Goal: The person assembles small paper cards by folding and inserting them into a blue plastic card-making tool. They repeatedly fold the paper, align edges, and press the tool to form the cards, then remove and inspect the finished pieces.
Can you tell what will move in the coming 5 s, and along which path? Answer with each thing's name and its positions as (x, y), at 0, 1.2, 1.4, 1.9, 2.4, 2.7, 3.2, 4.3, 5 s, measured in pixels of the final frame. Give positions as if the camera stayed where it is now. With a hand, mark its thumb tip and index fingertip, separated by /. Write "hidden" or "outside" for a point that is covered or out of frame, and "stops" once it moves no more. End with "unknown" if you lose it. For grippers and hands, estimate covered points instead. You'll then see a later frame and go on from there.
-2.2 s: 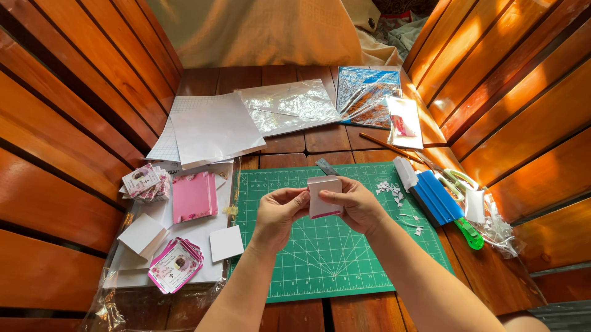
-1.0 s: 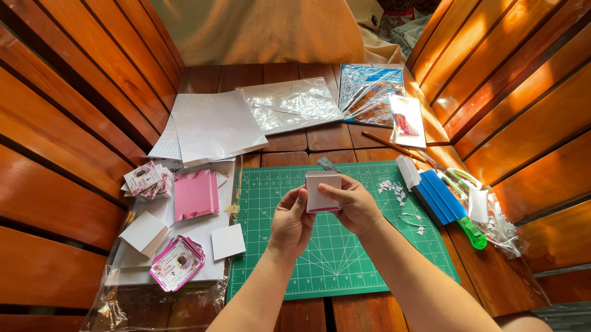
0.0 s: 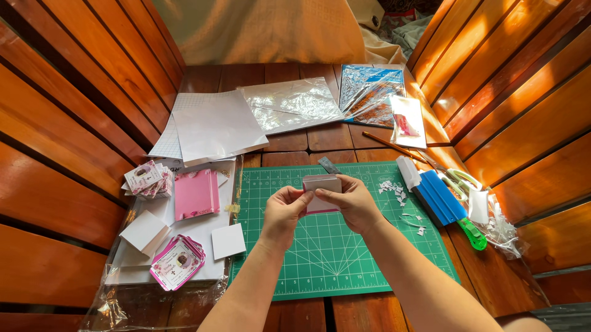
left hand: (314, 190)/(308, 194) (311, 186)/(314, 192) (306, 182)/(318, 189) (310, 191)/(313, 202) (308, 190)/(316, 194) (305, 183)/(314, 181) (306, 188)/(311, 188) (307, 193)/(313, 195) (311, 190)/(314, 187)

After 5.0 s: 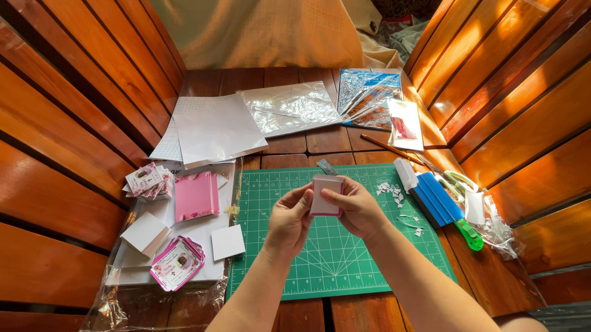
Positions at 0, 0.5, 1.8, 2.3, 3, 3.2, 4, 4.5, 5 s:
small white card with pink printed cover: (326, 196) (319, 204) (323, 200) (324, 203) (323, 202) (324, 202) (326, 197) (328, 196) (314, 191)
left hand: (310, 192)/(313, 188) (301, 185)/(304, 199) (309, 192)/(313, 191) (313, 191)/(315, 197) (313, 199)/(314, 204) (317, 202)/(314, 207) (314, 207)/(319, 219) (319, 212)/(322, 221) (325, 203)/(320, 208)
right hand: (321, 194)/(322, 186) (314, 200)/(317, 194) (313, 198)/(317, 190) (313, 203)/(319, 196) (312, 201)/(315, 196) (314, 199)/(315, 193) (315, 194)/(318, 189) (320, 192)/(323, 188) (314, 198)/(317, 188)

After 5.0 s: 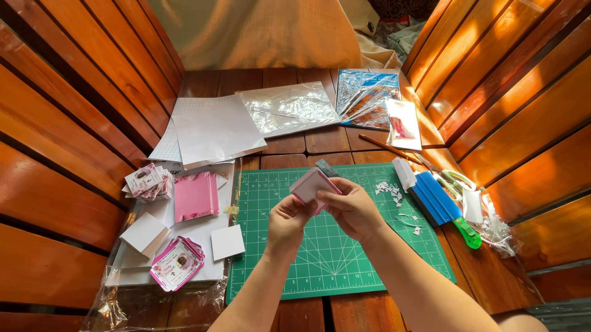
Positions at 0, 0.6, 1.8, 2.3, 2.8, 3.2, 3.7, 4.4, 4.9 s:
small white card with pink printed cover: (314, 190) (317, 205) (326, 202) (321, 207) (323, 204) (318, 215) (317, 211) (317, 210) (321, 201)
left hand: (324, 202)/(319, 207) (303, 195)/(309, 194) (308, 199)/(313, 191) (305, 195)/(307, 203) (306, 210)/(309, 193) (304, 191)/(302, 209) (308, 199)/(306, 205) (304, 194)/(308, 200) (306, 197)/(309, 206)
right hand: (313, 197)/(317, 187) (317, 196)/(321, 195) (321, 192)/(324, 189) (315, 198)/(318, 195) (317, 193)/(321, 190) (307, 209)/(311, 205) (308, 206)/(309, 203) (311, 207)/(312, 204) (311, 197)/(314, 195)

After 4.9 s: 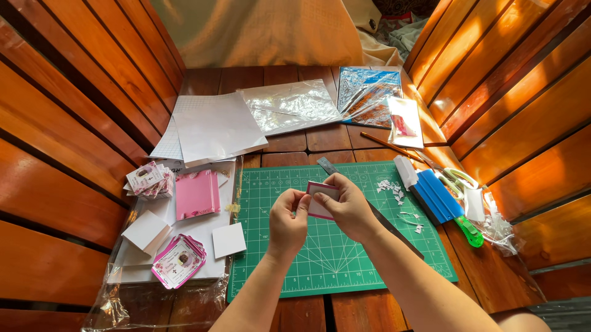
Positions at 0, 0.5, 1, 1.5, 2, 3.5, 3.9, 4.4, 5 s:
left hand: (307, 196)/(310, 205) (307, 198)/(309, 204) (313, 200)/(316, 203) (307, 190)/(312, 192) (311, 185)/(309, 202) (304, 200)/(305, 197) (302, 195)/(299, 193) (300, 196)/(302, 196) (295, 197)/(297, 196)
right hand: (313, 195)/(315, 194) (315, 191)/(319, 189) (318, 190)/(323, 190) (310, 198)/(315, 195) (308, 199)/(313, 196) (328, 196)/(329, 190) (324, 194)/(326, 184) (323, 194)/(322, 184) (323, 201)/(327, 191)

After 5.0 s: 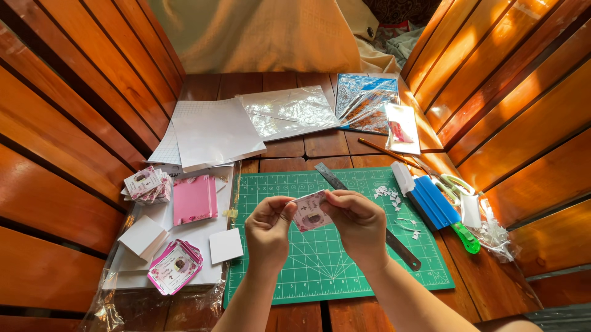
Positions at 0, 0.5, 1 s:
small white card with pink printed cover: (312, 211) (306, 213) (147, 171)
left hand: (294, 203)/(296, 201) (287, 200)/(289, 197) (128, 173)/(133, 176)
right hand: (322, 206)/(326, 196) (317, 204)/(320, 202) (339, 211)/(339, 211)

